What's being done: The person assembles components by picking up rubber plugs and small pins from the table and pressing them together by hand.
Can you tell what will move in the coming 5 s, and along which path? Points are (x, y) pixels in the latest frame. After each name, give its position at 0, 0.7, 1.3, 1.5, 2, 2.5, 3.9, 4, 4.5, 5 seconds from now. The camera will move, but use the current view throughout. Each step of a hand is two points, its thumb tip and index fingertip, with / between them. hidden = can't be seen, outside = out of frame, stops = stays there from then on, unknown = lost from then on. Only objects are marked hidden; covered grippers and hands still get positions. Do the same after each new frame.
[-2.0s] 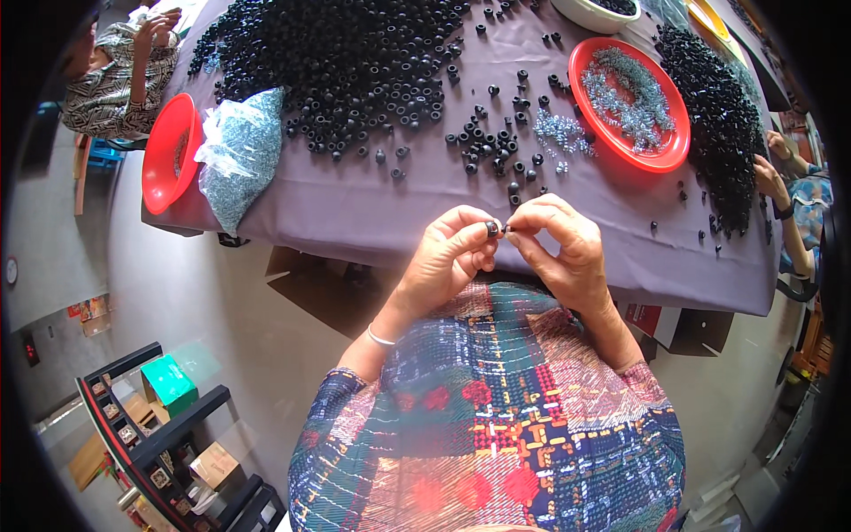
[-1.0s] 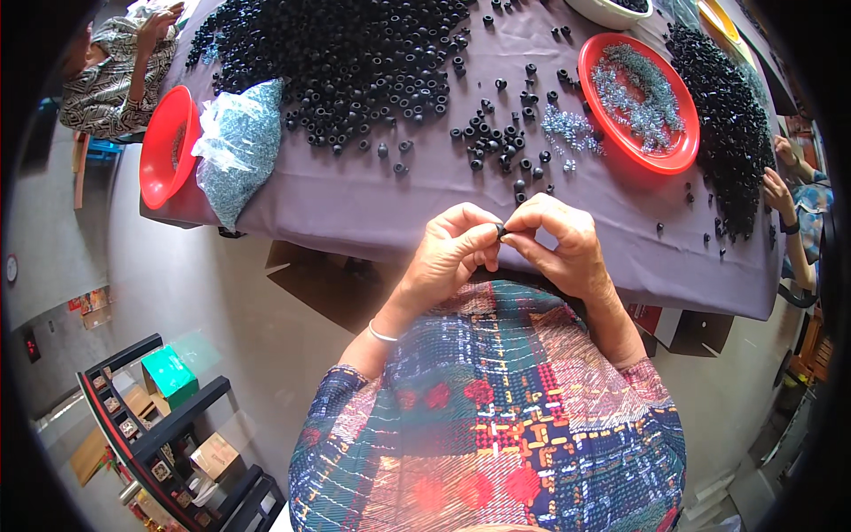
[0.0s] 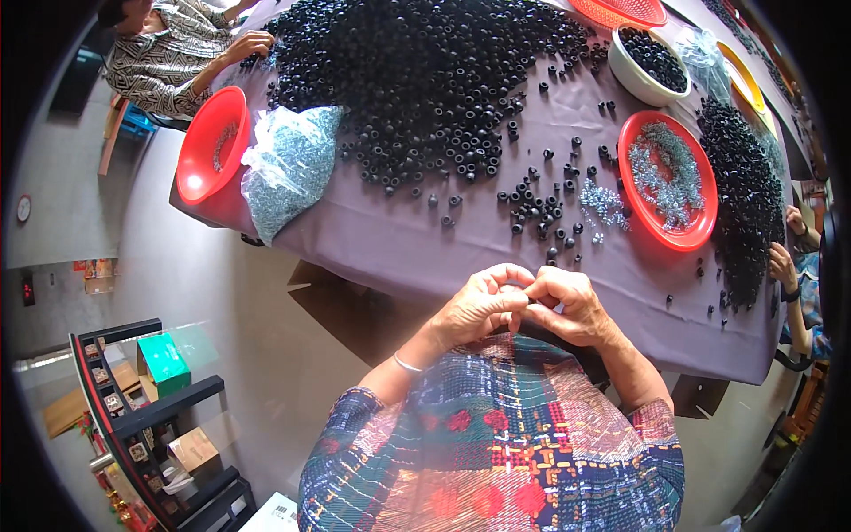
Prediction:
thin-framed eyeglasses: hidden hidden (556, 464) (513, 274) (481, 260) (493, 278) (671, 277) (679, 282) (675, 288) (675, 288)
left hand: (520, 299)/(529, 282) (433, 209)/(425, 202) (428, 214)/(412, 201) (404, 224)/(402, 201) (384, 240)/(454, 227) (435, 237)/(476, 243) (472, 254)/(492, 258) (478, 253)/(497, 258) (502, 275)/(506, 267) (521, 276)/(522, 264)

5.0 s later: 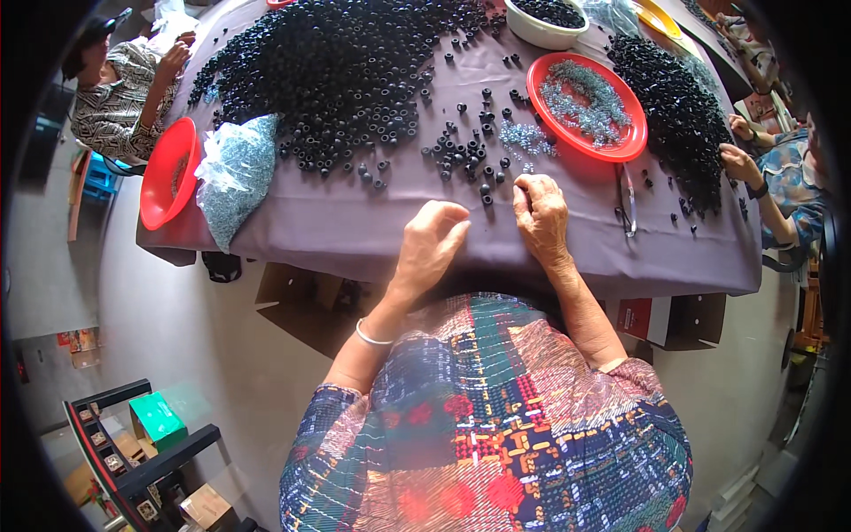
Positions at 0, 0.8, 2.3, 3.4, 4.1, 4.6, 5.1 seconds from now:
small metal spring: hidden (525, 170) (491, 198) (457, 174) (477, 178) (471, 185) (501, 177)
left hand: (463, 226)/(461, 215) (479, 198)/(473, 189) (487, 209)/(485, 191) (449, 174)/(455, 187) (455, 183)/(449, 169) (467, 182)/(460, 185) (491, 174)/(484, 167)
right hand: (513, 191)/(516, 183) (532, 176)/(532, 166) (497, 197)/(493, 194) (466, 177)/(464, 178) (484, 178)/(482, 178) (475, 190)/(476, 185) (508, 176)/(506, 174)

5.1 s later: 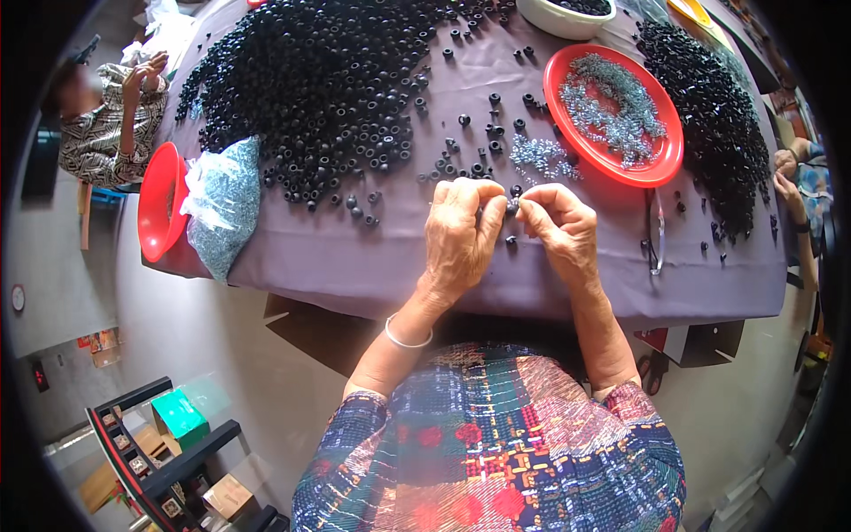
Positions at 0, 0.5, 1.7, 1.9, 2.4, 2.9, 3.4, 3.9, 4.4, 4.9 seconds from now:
small metal spring: (513, 206) (519, 204) hidden hidden hidden (526, 219) (522, 219) (551, 202) stops
left hand: (502, 204)/(493, 196) (513, 213)/(510, 209) (529, 222)/(525, 204) (524, 215)/(519, 211) (515, 198)/(516, 207) (514, 213)/(518, 212) (504, 198)/(509, 233) (514, 201)/(506, 215) (502, 235)/(501, 225) (465, 214)/(460, 207)
right hand: (521, 205)/(520, 200) (522, 211)/(521, 207) (536, 212)/(530, 207) (531, 212)/(529, 207) (527, 214)/(526, 208) (532, 212)/(530, 207) (523, 222)/(534, 219) (555, 206)/(558, 199) stops

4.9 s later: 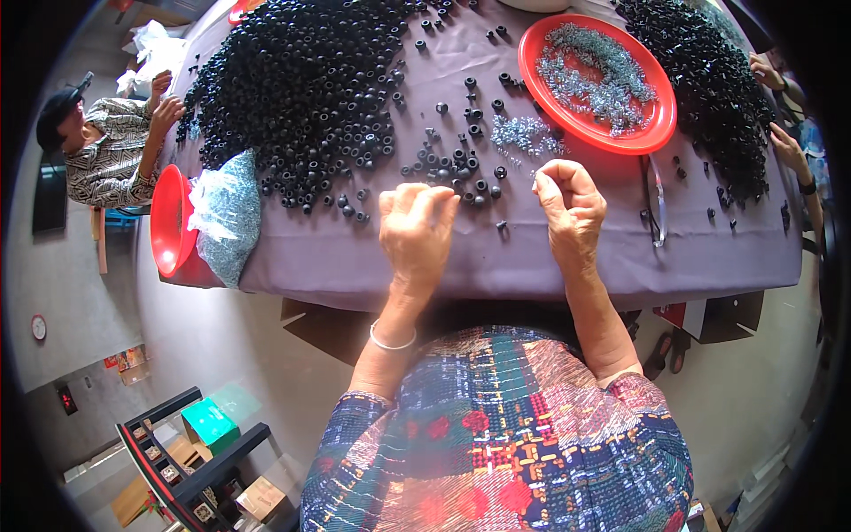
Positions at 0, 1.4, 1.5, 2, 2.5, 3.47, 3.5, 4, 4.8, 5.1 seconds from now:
small metal spring: (535, 177) (494, 204) (475, 219) hidden hidden hidden hidden hidden hidden hidden
round black rubber plug: hidden (458, 214) (459, 219) (471, 233) (474, 264) (468, 246) (470, 248) (485, 262) stops
small black pin: (501, 226) (501, 226) hidden hidden hidden (499, 250) (498, 251) (495, 263) stops
left hand: (453, 201)/(446, 195) (438, 215)/(450, 199) (441, 221)/(455, 206) (456, 235)/(466, 220) (463, 262)/(477, 247) (451, 247)/(465, 231) (451, 249)/(466, 232) (467, 260)/(482, 246) (470, 268)/(482, 249) (470, 267)/(480, 249)
right hand: (537, 179)/(538, 174) (501, 207)/(504, 200) (482, 226)/(485, 216) (475, 242)/(480, 235) (495, 256)/(498, 241) (505, 256)/(503, 239) (504, 259)/(502, 241) (503, 269)/(505, 256) (499, 269)/(498, 262) (495, 270)/(495, 263)

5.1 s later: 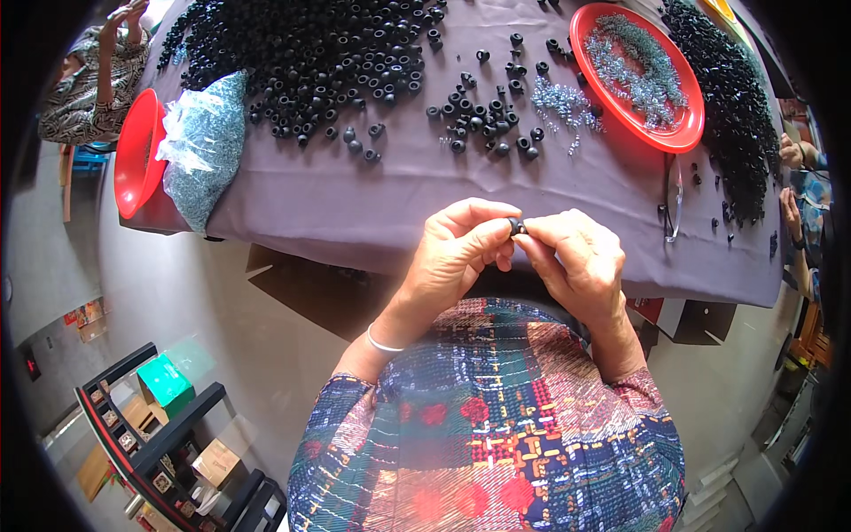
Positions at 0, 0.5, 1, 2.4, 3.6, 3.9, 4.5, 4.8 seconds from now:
round black rubber plug: (516, 226) (509, 236) (512, 287) (501, 245) (506, 238) (506, 239) (512, 266) (506, 265)
left hand: (500, 228)/(510, 210) (496, 232)/(505, 208) (499, 287)/(507, 254) (486, 240)/(489, 234) (488, 235)/(493, 229) (487, 236)/(493, 228) (502, 259)/(506, 236) (498, 256)/(501, 235)
right hand: (525, 235)/(531, 227) (514, 243)/(520, 223) (509, 307)/(513, 281) (502, 254)/(512, 241) (515, 249)/(519, 237) (512, 249)/(516, 235) (515, 284)/(499, 253) (510, 279)/(500, 252)

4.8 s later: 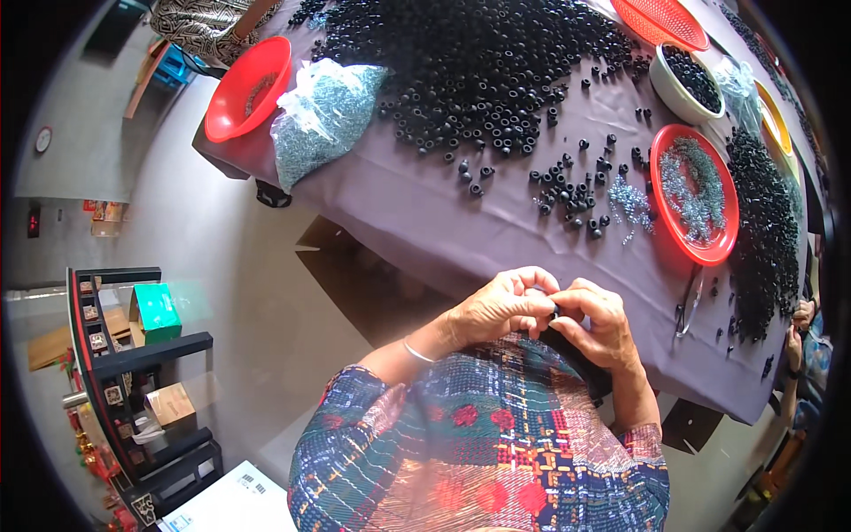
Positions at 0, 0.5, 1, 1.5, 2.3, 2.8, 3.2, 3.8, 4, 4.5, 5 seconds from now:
round black rubber plug: hidden hidden hidden hidden hidden hidden hidden hidden (530, 218) (546, 238) (548, 243)
small metal spring: hidden hidden hidden hidden hidden hidden hidden (622, 242) (614, 244) (590, 251) (577, 257)
left hand: (550, 304)/(554, 291) (539, 300)/(548, 286) (478, 216)/(470, 206) (484, 184)/(477, 171) (456, 212)/(459, 201) (370, 253)/(364, 247) (461, 220)/(459, 211) (535, 226)/(538, 215) (528, 224)/(530, 209) (537, 237)/(544, 224) (538, 242)/(548, 230)
right hand: (553, 326)/(553, 301) (543, 313)/(543, 300) (564, 277)/(569, 257) (572, 268)/(574, 259) (571, 265)/(572, 256) (571, 263)/(573, 254) (605, 258)/(608, 247) (624, 248)/(631, 235) (613, 252)/(621, 238) (594, 253)/(594, 246) (584, 257)/(581, 250)

